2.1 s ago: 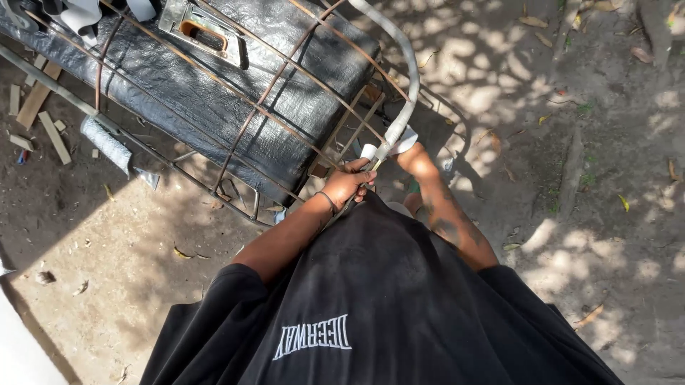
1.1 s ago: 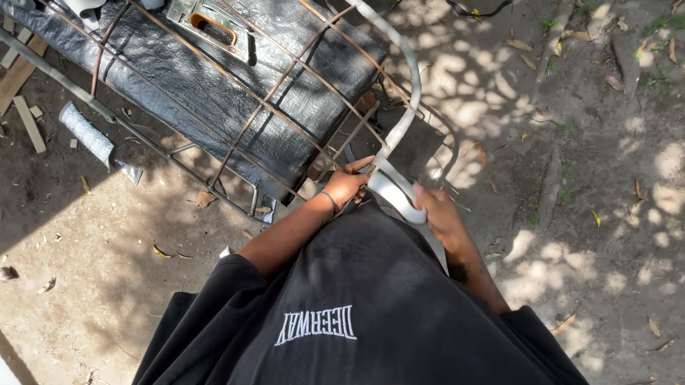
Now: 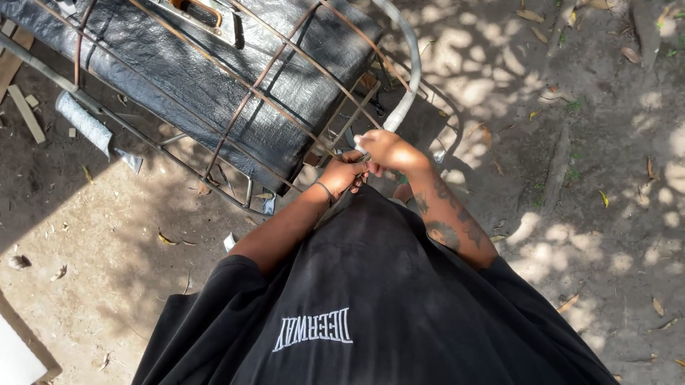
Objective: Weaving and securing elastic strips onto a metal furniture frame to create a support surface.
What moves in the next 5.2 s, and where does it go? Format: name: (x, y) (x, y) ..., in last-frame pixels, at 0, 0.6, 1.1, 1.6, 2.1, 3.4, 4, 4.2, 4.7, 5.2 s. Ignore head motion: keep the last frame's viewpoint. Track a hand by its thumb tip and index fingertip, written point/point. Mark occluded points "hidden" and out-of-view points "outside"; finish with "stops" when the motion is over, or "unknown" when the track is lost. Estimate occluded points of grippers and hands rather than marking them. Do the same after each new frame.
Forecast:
grey elastic strip: (361, 143) (394, 201) (353, 144) (365, 153) (385, 187) (359, 140) (379, 184) (369, 180) (346, 148) (350, 144)
left hand: (371, 163)/(368, 153) (371, 163)/(368, 162) (368, 163)/(362, 161) (368, 167)/(368, 164) (368, 167)/(367, 157) (358, 158)/(354, 168) (356, 157)/(360, 166) (357, 155)/(362, 171) (355, 151)/(352, 159) (355, 159)/(351, 168)
right hand: (363, 138)/(363, 141) (388, 185)/(393, 201) (355, 151)/(350, 137) (359, 135)/(367, 139) (388, 175)/(391, 195) (372, 138)/(368, 152) (380, 186)/(394, 202) (366, 183)/(381, 190) (343, 157)/(342, 145) (366, 131)/(358, 135)

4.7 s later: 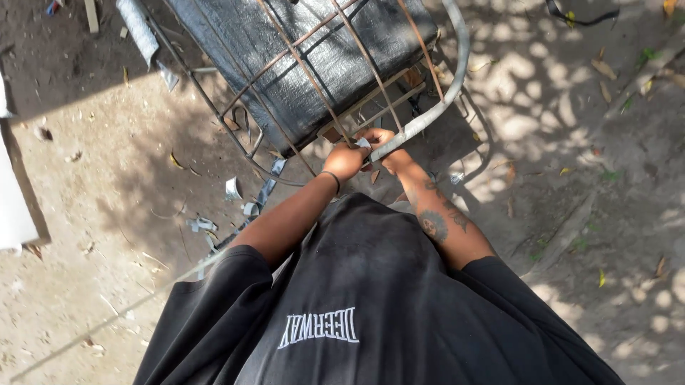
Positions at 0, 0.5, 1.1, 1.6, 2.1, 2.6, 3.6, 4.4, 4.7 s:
grey elastic strip: (364, 143) (369, 141) (376, 166) (376, 168) (371, 166) (367, 145) (370, 169) (371, 175) (367, 180)
left hand: (370, 149)/(365, 155) (368, 157)/(361, 164) (368, 173)/(346, 186) (340, 191)/(346, 169) (356, 196)/(350, 178) (363, 150)/(359, 163) (316, 193)/(329, 167) (325, 183)/(334, 173) (327, 187)/(323, 179)
right hand: (359, 150)/(363, 138) (387, 134)/(379, 135) (380, 167)/(386, 186) (375, 174)/(382, 177) (369, 166)/(373, 174) (364, 148)/(365, 156) (362, 163)/(361, 178) (368, 178)/(369, 195) (373, 192)/(365, 210)

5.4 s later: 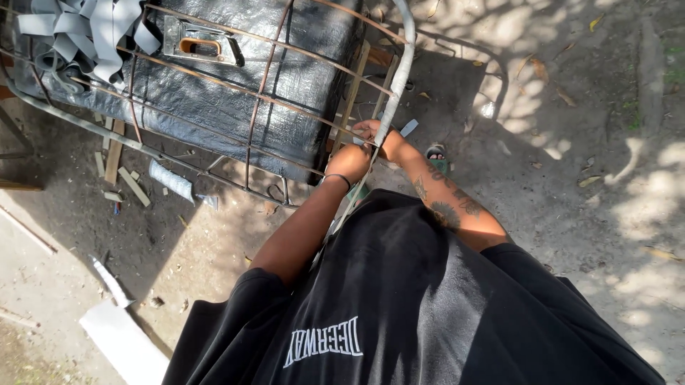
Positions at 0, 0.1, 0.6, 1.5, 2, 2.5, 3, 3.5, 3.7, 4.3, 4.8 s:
grey elastic strip: (367, 140) (375, 143) (378, 151) (386, 141) (389, 146) hidden hidden hidden hidden hidden hidden
grey elastic strip: hidden hidden hidden hidden hidden (128, 44) (120, 48) (458, 16) (503, 96) (387, 146) (380, 140)
left hand: (366, 161)/(360, 163) (368, 158)/(361, 165) (383, 169)/(376, 151) (385, 151)/(382, 158) (385, 161)/(386, 161) (380, 157)/(386, 162) (369, 152)/(353, 168) (383, 159)/(382, 168) (384, 155)/(390, 163) (383, 159)/(380, 145) (391, 155)/(390, 152)
right hand: (362, 138)/(357, 127) (373, 128)/(373, 132) (373, 147)/(385, 153) (391, 149)/(394, 152) (380, 153)/(397, 153) (166, 46)/(169, 46) (149, 50)/(140, 39) (650, 73)/(617, 71) outside (391, 139)/(394, 130) (398, 143)/(396, 139)

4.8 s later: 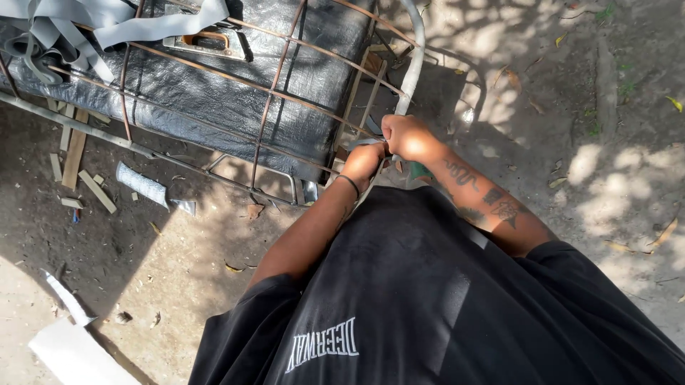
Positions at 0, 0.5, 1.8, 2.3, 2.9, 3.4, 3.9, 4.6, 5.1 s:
grey elastic strip: (375, 141) (400, 154) (391, 159) (491, 256) (416, 166) (368, 148) (445, 227) (385, 154) (373, 160)
left hand: (386, 156)/(383, 154) (387, 159)/(387, 164) (415, 179)/(406, 187) (380, 177)/(376, 163) (382, 146)/(386, 143) (364, 138)/(359, 136) (431, 236)/(451, 235) (390, 167)/(392, 161) (380, 159)/(381, 150)
right hand: (393, 144)/(390, 141) (405, 156)/(413, 157) (383, 148)/(386, 161) (398, 161)/(410, 174) (367, 134)/(365, 131) (398, 156)/(386, 175) (389, 154)/(389, 162) (389, 163)/(395, 173) (364, 155)/(356, 152)

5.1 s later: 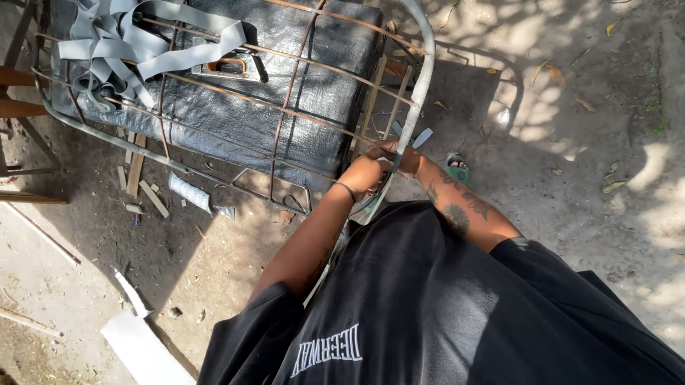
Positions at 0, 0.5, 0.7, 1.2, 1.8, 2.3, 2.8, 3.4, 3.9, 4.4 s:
grey elastic strip: (383, 171) (376, 155) (376, 149) (505, 260) (494, 270) (429, 196) (377, 160) (491, 257) (438, 227) (410, 175)
left hand: (388, 170)/(390, 162) (372, 167)/(377, 147) (384, 179)/(382, 150) (411, 194)/(404, 170) (404, 174)/(394, 164) (388, 153)/(380, 152) (392, 170)/(380, 155) (389, 193)/(385, 159) (385, 162)/(386, 158) (375, 155)/(370, 143)
right hand: (374, 166)/(367, 163) (408, 159)/(415, 159) (399, 140)/(394, 168) (394, 160)/(403, 174) (392, 170)/(403, 171) (390, 150)/(389, 146) (418, 154)/(396, 174) (403, 171)/(410, 183) (387, 166)/(392, 170) (419, 178)/(421, 179)

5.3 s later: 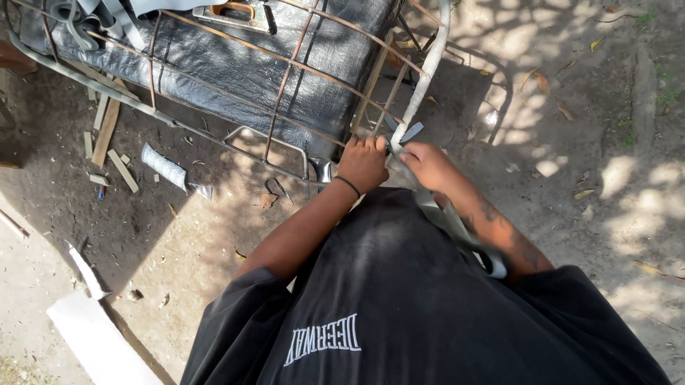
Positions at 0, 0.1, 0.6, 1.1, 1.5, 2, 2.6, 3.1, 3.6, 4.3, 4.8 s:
grey elastic strip: (449, 219) (444, 216) (413, 197) (384, 132) (440, 231) (449, 223) (429, 183) (386, 139) (423, 182) (403, 180) (375, 143)
left hand: (381, 164)/(383, 148) (383, 166)/(385, 142) (375, 151)/(378, 118) (379, 135)/(358, 108) (433, 239)/(447, 239) (384, 169)/(383, 143) (371, 136)/(368, 126) (373, 127)/(364, 103) (432, 224)/(452, 215) (374, 176)/(379, 152) (382, 148)/(370, 164)
right hand: (403, 155)/(405, 161) (409, 163)/(412, 170) (374, 132)/(377, 145) (397, 133)/(388, 164) (389, 148)/(394, 161) (405, 166)/(410, 181) (405, 135)/(398, 142) (454, 151)/(455, 149) (396, 144)/(391, 162) (402, 172)/(403, 179) (373, 157)/(362, 143)

